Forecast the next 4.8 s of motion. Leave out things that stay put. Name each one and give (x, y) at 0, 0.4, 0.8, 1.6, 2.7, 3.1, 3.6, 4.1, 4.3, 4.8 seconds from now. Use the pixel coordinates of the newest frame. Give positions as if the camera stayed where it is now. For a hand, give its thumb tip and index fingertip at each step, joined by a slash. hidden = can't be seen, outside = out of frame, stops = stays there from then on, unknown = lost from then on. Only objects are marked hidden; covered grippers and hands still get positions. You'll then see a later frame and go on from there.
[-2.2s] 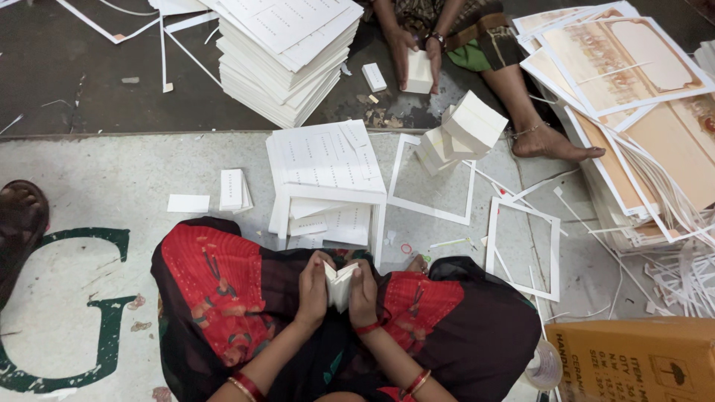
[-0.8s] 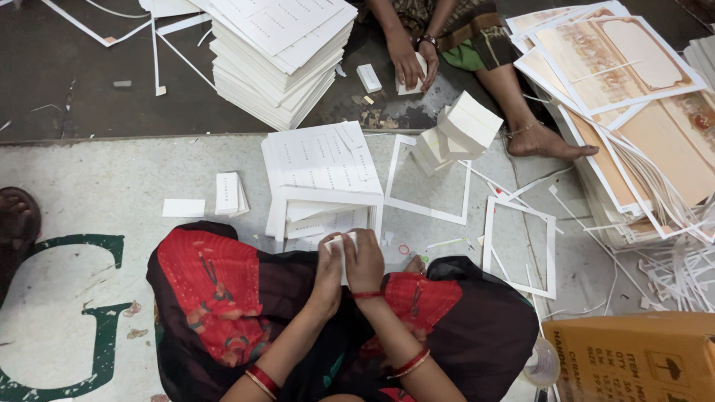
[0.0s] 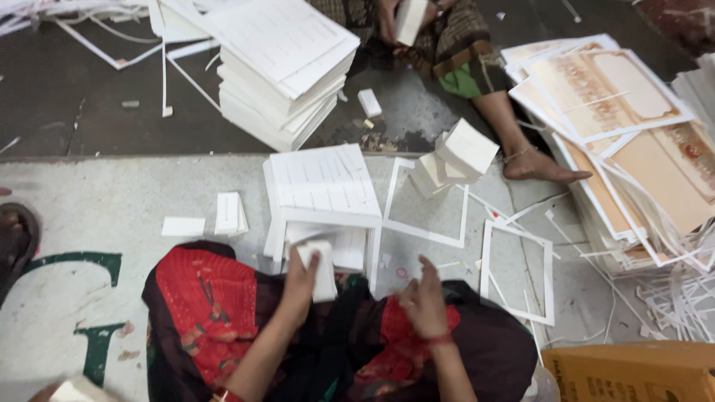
thick bundle of small white cards: (320, 270) (334, 294) (325, 305) (334, 298) (114, 295) stops
stack of white paper border frames: (327, 250) (327, 250) (327, 250) (327, 250) (327, 250) (327, 247) (332, 257) (357, 219) (385, 205) (423, 227)
left hand: (317, 254)/(314, 246) (344, 293)/(338, 271) (343, 306)/(345, 279) (341, 304)/(349, 278) (119, 243)/(96, 235) (285, 251)/(272, 245) (284, 263)/(269, 250) (289, 218)/(281, 207) (306, 220)/(306, 209) (345, 283)/(357, 240)
right hand: (391, 292)/(414, 262) (334, 325)/(321, 271) (329, 313)/(316, 276) (333, 322)/(322, 274) (491, 375)/(491, 351) (381, 231)/(394, 213) (371, 277)/(368, 269) (410, 246)/(408, 234) (434, 247)/(431, 234) (472, 281)/(467, 267)

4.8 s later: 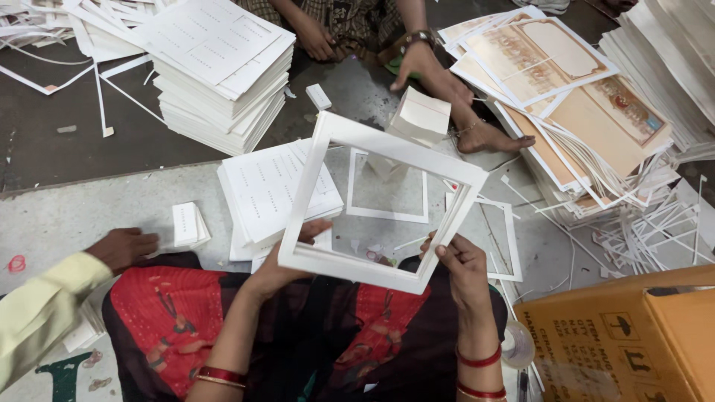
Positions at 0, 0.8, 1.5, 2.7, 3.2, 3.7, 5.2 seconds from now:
stack of white paper border frames: (380, 202) (457, 199) (500, 223) (479, 233) stops
small white printed cards: (322, 239) (317, 292) (321, 294) (250, 256) (279, 258) (290, 267) (269, 264)
small white printed card: (283, 260) (283, 260) (283, 260) (283, 260) (308, 265) (313, 249) (313, 241)
left hand: (317, 270)/(323, 228) (316, 297)/(312, 287) (320, 300)/(319, 290) (264, 272)/(248, 261) (273, 269)/(268, 253) (285, 281)/(283, 265) (253, 257)/(286, 256)
right hand: (437, 247)/(432, 235) (475, 262)/(476, 252) (502, 257)/(498, 256) (297, 264)/(316, 275) (317, 273)/(319, 279) (327, 260)/(326, 268) (330, 258)/(327, 260)

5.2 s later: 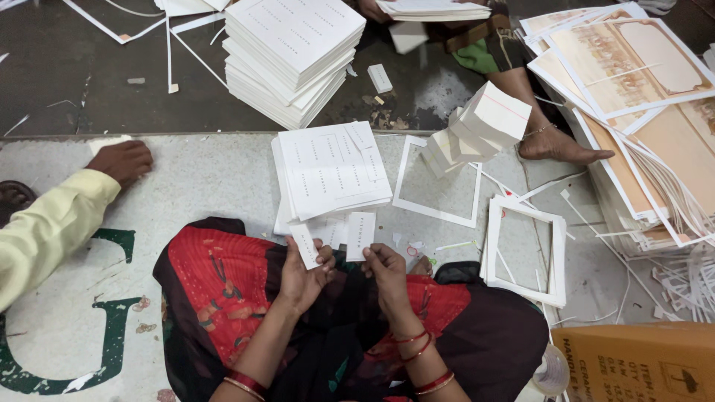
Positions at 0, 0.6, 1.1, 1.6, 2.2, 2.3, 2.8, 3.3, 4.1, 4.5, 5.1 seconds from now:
small white printed cards: (305, 246) (266, 229) (292, 235) (301, 252) (272, 226) (249, 209) (209, 204) stops
thin white printed card pieces: hidden hidden hidden hidden hidden hidden hidden hidden (364, 179) (323, 219) (314, 201)
left hand: (291, 236)/(323, 240) (267, 226)/(282, 215) (276, 224)/(301, 211) (303, 232)/(306, 230) (278, 206)/(283, 209) (254, 195)/(256, 196) (209, 197)/(203, 184) (231, 193)/(223, 176) (276, 186)/(281, 185) (305, 203)/(310, 200) (292, 202)/(294, 194)
right hand: (365, 250)/(362, 251) (345, 248)/(353, 234) (342, 254)/(340, 240) (354, 256)/(355, 251) (328, 286)/(325, 274) (337, 279)/(336, 263) (375, 217)/(380, 205) (367, 172)/(386, 165) (365, 173)/(367, 172) (327, 222)/(330, 220) (322, 208)/(331, 209)

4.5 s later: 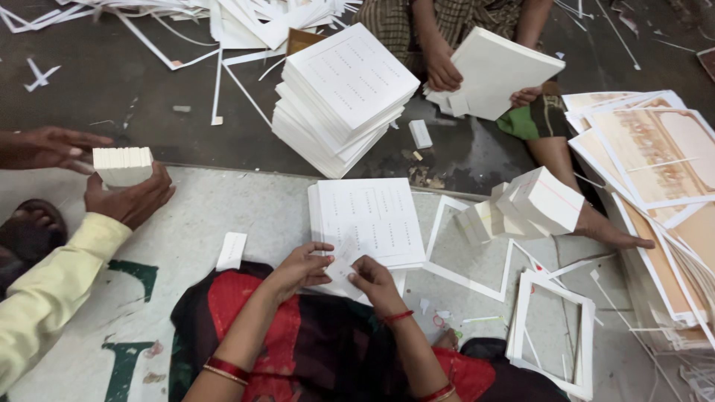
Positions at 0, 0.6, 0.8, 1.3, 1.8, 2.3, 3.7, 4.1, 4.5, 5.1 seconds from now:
thin white printed card pieces: (344, 271) (338, 251) (328, 250) (242, 245) (240, 233) hidden hidden hidden hidden hidden
small white printed card: hidden hidden hidden hidden (337, 261) (330, 246) (267, 254) hidden hidden hidden
left hand: (329, 254)/(333, 249) (315, 249)/(317, 240) (317, 253)/(317, 243) (239, 229)/(233, 216) (303, 242)/(298, 230) (317, 244)/(317, 236) (336, 233)/(313, 222) (330, 225)/(310, 224) (332, 230)/(313, 227) (329, 239)/(314, 222)
right hand: (349, 276)/(353, 274) (347, 262)/(356, 264) (330, 252)/(341, 256) (401, 266)/(405, 263) (344, 275)/(345, 247) (341, 254)/(341, 250) (383, 227)/(408, 230) (385, 229)/(401, 235) (388, 231)/(396, 238) (394, 238)/(404, 237)

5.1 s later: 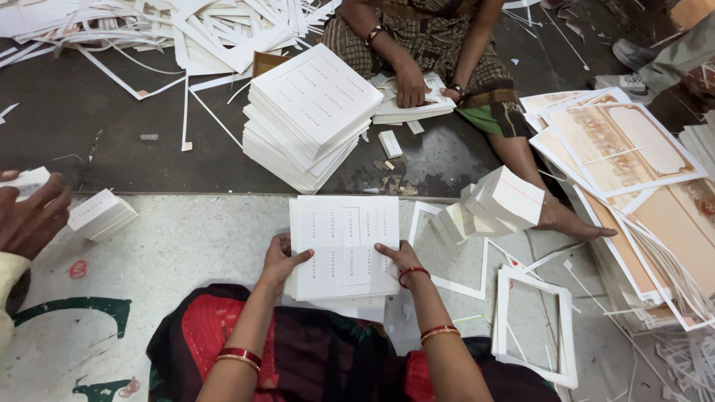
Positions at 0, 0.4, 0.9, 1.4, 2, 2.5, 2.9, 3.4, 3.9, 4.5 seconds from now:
stack of white printed die-cut sheets: (345, 246) (359, 256) (361, 294) (366, 305) (364, 293) (363, 296) (359, 289) (352, 282) (350, 275) (351, 259)
left hand: (311, 253)/(295, 238) (316, 276)/(307, 245) (276, 288)/(291, 242) (267, 288)/(291, 236) (290, 261)/(321, 259) (289, 298)/(298, 245) (319, 298)/(312, 253) (303, 299)/(305, 275) (308, 291)/(307, 268) (309, 277)/(307, 250)
right hand: (376, 246)/(386, 245) (385, 282)/(391, 265) (419, 299)/(411, 267) (448, 307)/(423, 257) (441, 275)/(414, 261) (445, 273)/(414, 272) (438, 279)/(416, 265) (383, 303)/(386, 285) (378, 294)/(384, 278) (379, 283)/(384, 260)

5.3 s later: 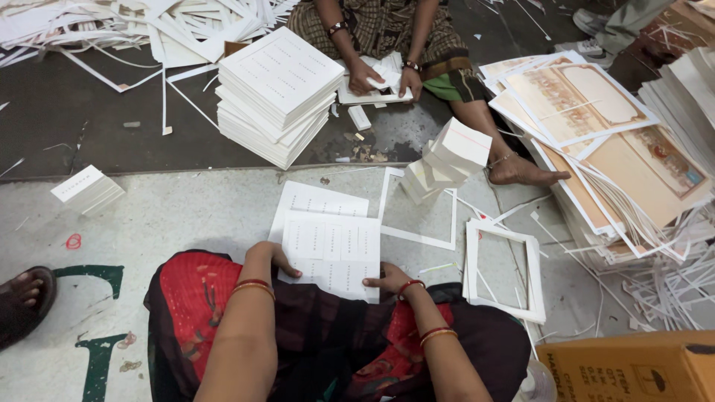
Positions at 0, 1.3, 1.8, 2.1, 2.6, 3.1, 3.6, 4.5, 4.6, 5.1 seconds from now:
left hand: (301, 281)/(280, 269) (305, 292)/(293, 278) (295, 226)/(290, 226) (295, 229)/(291, 228) (296, 216)/(294, 230) (298, 213)/(302, 243) (298, 216)/(306, 238) (300, 217)/(314, 231) (300, 217)/(315, 231) (304, 225)/(313, 236)
right hand: (359, 282)/(365, 266) (303, 210)/(319, 226) (310, 213)/(318, 227) (308, 218)/(315, 225) (303, 216)/(315, 228) (304, 212)/(316, 230) (309, 212)/(323, 231) (319, 214)/(333, 232) stops

